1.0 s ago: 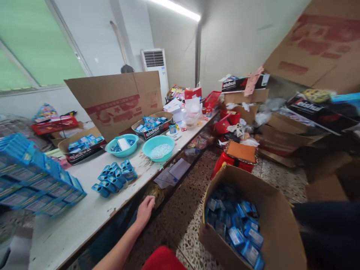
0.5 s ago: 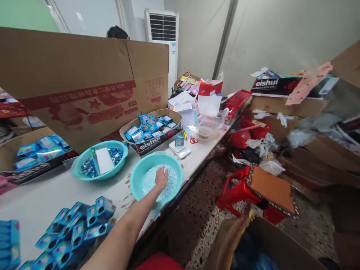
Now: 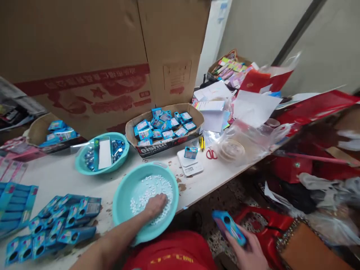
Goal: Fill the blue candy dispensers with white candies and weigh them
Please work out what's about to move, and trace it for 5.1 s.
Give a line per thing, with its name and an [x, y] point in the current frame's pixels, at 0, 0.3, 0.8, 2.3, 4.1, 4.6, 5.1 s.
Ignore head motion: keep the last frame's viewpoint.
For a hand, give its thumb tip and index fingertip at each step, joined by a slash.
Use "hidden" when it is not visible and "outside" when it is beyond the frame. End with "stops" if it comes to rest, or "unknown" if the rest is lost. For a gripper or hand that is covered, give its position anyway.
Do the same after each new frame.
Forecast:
blue candy dispenser: hidden [213, 187] [172, 192] [167, 183] hidden hidden [162, 193]
left hand: [167, 202]/[166, 203] [148, 195]/[148, 199] [140, 197]/[142, 201] [144, 203]/[142, 207] unknown

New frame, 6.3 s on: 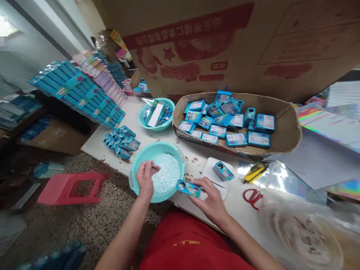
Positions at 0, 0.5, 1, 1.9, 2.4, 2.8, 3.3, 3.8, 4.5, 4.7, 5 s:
blue candy dispenser: [189, 189] [229, 208] [222, 210] [216, 206] stops
blue candy dispenser: [223, 171] [223, 171] [223, 171] [223, 171] [223, 171] [223, 171] [223, 171] [223, 171] [173, 169] [171, 170] [169, 168]
handful of white candies: hidden hidden hidden hidden hidden [173, 188] [162, 173] [176, 163] [162, 162] [159, 163] [155, 162]
left hand: [151, 162]/[154, 163] [204, 165]/[209, 158] [177, 154]/[181, 153] [160, 171]/[162, 167] [161, 182]/[158, 179] [176, 185]/[176, 184] [165, 162]/[167, 166] [177, 152]/[177, 158] [158, 147]/[162, 155] [155, 147]/[158, 156] [149, 147]/[154, 156]
right hand: [189, 192]/[189, 183] [228, 211]/[231, 206] [223, 214]/[227, 209] [174, 162]/[180, 168] [170, 163]/[176, 167] [181, 161]/[186, 165] [205, 168]/[211, 161] [221, 173]/[233, 167] [172, 170]/[172, 164] [170, 172]/[169, 166] [167, 172]/[166, 165]

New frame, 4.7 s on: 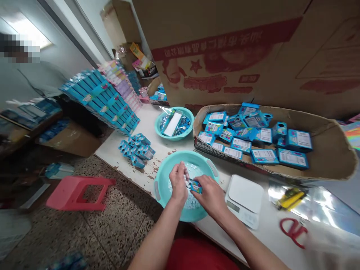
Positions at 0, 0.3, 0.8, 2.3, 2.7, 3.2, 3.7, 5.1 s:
blue candy dispenser: [194, 186] [192, 184] [192, 184] [257, 193] [257, 193] [253, 188] [204, 183] [253, 189]
handful of white candies: [186, 180] [182, 178] [181, 174] hidden [215, 190] [210, 183] [194, 181] [187, 186]
right hand: [194, 189]/[193, 182] [191, 189]/[191, 181] [193, 189]/[192, 180] [281, 249]/[273, 240] [267, 250]/[266, 235] [252, 191]/[255, 186] [209, 185]/[205, 179] [272, 220]/[272, 212]

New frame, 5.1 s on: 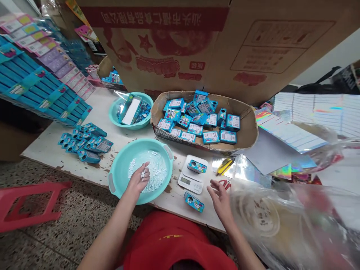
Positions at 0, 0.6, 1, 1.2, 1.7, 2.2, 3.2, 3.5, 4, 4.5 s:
blue candy dispenser: [194, 202] [194, 202] [193, 202] [193, 202] [193, 202] [193, 202] [201, 174] [200, 169] stops
blue candy dispenser: [197, 167] [197, 167] [197, 167] [198, 165] [160, 166] [164, 167] [108, 155] stops
handful of white candies: [144, 174] [164, 170] [170, 169] [174, 168] [154, 169] hidden hidden [113, 173] [141, 176] [143, 181]
left hand: [147, 164]/[149, 163] [172, 161]/[170, 164] [189, 157]/[187, 161] [177, 155]/[179, 161] [149, 151]/[158, 159] [159, 171]/[162, 170] [101, 159]/[102, 161] [116, 162]/[117, 163] [142, 166]/[144, 168] [145, 166]/[145, 173]
right hand: [208, 186]/[211, 180] [191, 208]/[197, 195] [199, 199]/[205, 190] [195, 170]/[202, 163] [164, 165]/[163, 162] [158, 171]/[164, 163] [198, 175]/[203, 171] [207, 175]/[214, 168] [217, 184]/[218, 180] [199, 172]/[204, 168]

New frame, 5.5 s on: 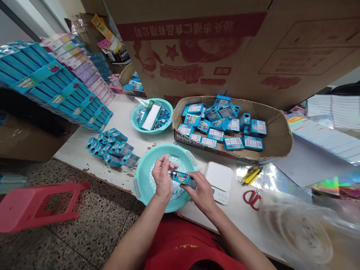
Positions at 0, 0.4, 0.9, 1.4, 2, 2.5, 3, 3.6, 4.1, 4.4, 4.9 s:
blue candy dispenser: [182, 178] [187, 179] [221, 182] [226, 177] stops
handful of white candies: [170, 170] [175, 170] [162, 170] hidden hidden hidden hidden hidden hidden hidden hidden
left hand: [167, 157]/[169, 157] [173, 156]/[173, 155] [163, 161]/[163, 161] [170, 175]/[168, 177] [177, 186]/[174, 187] [194, 178]/[194, 177] [220, 172]/[228, 171] [174, 196]/[178, 190] [171, 179]/[169, 178] [190, 173]/[188, 172] [216, 170]/[222, 171]
right hand: [182, 183]/[184, 175] [186, 183]/[189, 176] [221, 186]/[224, 180] [235, 186]/[240, 178] [242, 203]/[242, 199] [241, 202]/[241, 198] [243, 206]/[242, 203] [240, 208]/[240, 205] [238, 209]/[238, 205] [240, 208]/[239, 205] [243, 209]/[241, 205]

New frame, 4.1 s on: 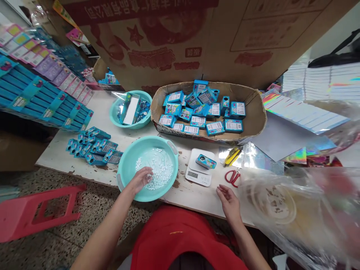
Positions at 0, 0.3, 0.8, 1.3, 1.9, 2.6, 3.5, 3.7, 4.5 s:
blue candy dispenser: [206, 161] [206, 161] [206, 161] [206, 161] [206, 161] [206, 161] [180, 163] [172, 164] hidden
left hand: [152, 171]/[152, 170] [170, 162]/[169, 162] [196, 156]/[202, 156] [199, 157]/[206, 157] [170, 156]/[169, 155] [156, 175]/[158, 173] [151, 165]/[154, 162] [151, 174]/[146, 159] unknown
right hand: [217, 189]/[219, 186] [218, 188]/[220, 186] [221, 188]/[221, 186] [220, 187]/[220, 185] [218, 188]/[220, 186] [211, 175]/[218, 168] [175, 168]/[180, 161] [170, 169]/[175, 161] [124, 162]/[118, 145]

